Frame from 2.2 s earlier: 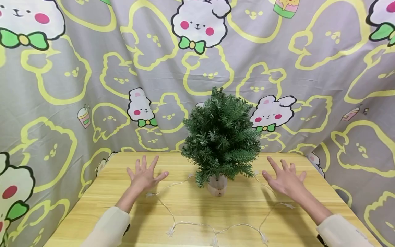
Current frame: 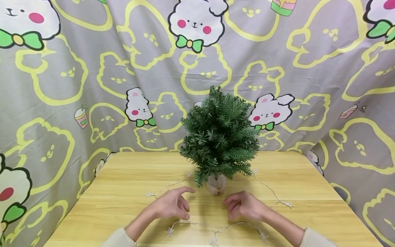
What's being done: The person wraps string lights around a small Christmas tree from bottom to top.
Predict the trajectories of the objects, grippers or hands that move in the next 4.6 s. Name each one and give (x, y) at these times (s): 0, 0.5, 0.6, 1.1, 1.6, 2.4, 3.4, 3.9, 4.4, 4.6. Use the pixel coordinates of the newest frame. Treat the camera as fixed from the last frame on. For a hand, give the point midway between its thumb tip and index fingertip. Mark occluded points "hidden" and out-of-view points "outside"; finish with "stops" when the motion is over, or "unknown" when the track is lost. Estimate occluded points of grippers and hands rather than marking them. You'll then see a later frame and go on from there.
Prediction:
white star string lights: (215, 232) (215, 232) (215, 232) (215, 231) (215, 230) (222, 209) (223, 193) (223, 192) (220, 184) (219, 174)
left hand: (193, 207) (193, 216) (192, 218) (187, 225) (187, 224) (184, 210) (156, 196) (148, 191) (144, 180) (142, 172)
right hand: (228, 214) (229, 224) (230, 225) (230, 229) (230, 230) (245, 213) (280, 197) (286, 197) (288, 188) (289, 182)

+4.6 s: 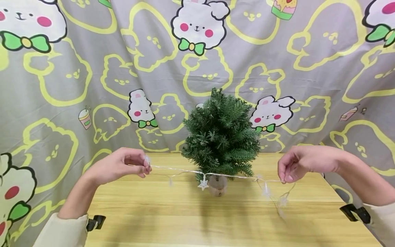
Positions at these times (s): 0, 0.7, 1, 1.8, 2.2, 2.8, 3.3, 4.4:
white star string lights: (221, 174) (222, 155) (223, 150) (226, 142) (228, 143) (229, 146) (242, 144) (254, 137)
left hand: (145, 171) (145, 148) (145, 148) (152, 126) (161, 119) (165, 117) (171, 127) (196, 156)
right hand: (290, 182) (298, 154) (304, 157) (302, 148) (302, 152) (301, 144) (322, 113) (361, 68)

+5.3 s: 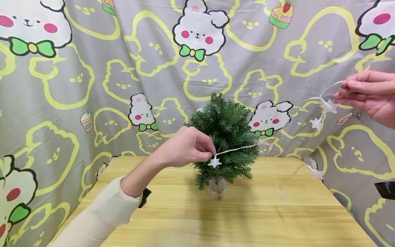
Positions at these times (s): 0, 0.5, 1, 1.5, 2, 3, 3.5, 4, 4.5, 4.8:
white star string lights: (254, 145) (260, 153) (259, 150) (257, 152) (257, 153) (255, 146) (255, 146) (252, 145) (252, 140) (251, 139)
left hand: (213, 158) (216, 160) (220, 155) (260, 130) (306, 105) (289, 98) (274, 100) (273, 100) (267, 90) (254, 89)
right hand: (352, 83) (353, 84) (352, 85) (345, 89) (341, 92) (316, 115) (315, 120) (311, 125) (308, 129) (306, 128)

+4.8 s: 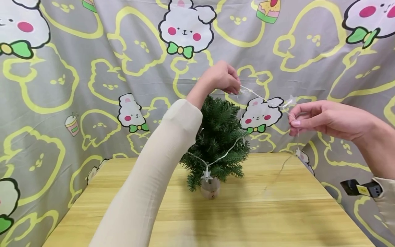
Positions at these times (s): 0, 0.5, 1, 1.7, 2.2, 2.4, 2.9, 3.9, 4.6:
left hand: (241, 86) (234, 91) (222, 92) (216, 93) (235, 80) (256, 88) (267, 111) (241, 94) (225, 81)
right hand: (295, 125) (292, 123) (290, 124) (288, 124) (285, 123) stops

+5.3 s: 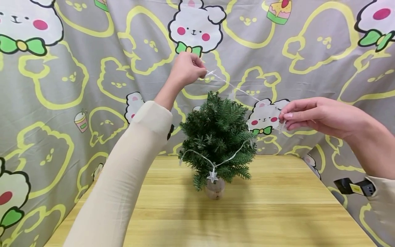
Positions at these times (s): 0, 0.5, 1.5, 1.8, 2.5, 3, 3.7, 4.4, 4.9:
white star string lights: (246, 141) (244, 142) (243, 142) (244, 142) (231, 156) (215, 135) (223, 138) stops
left hand: (203, 71) (187, 76) (177, 93) (175, 99) (174, 116) (181, 131) (186, 117) (202, 109) (200, 110)
right hand: (288, 118) (273, 105) (251, 89) (251, 89) (255, 104) (275, 108) (300, 117) (298, 113) (289, 109)

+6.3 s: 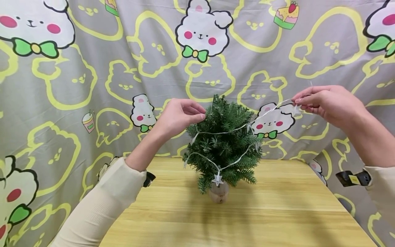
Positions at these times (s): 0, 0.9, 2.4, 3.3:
right hand: (296, 99) (308, 131) (262, 97) (233, 97)

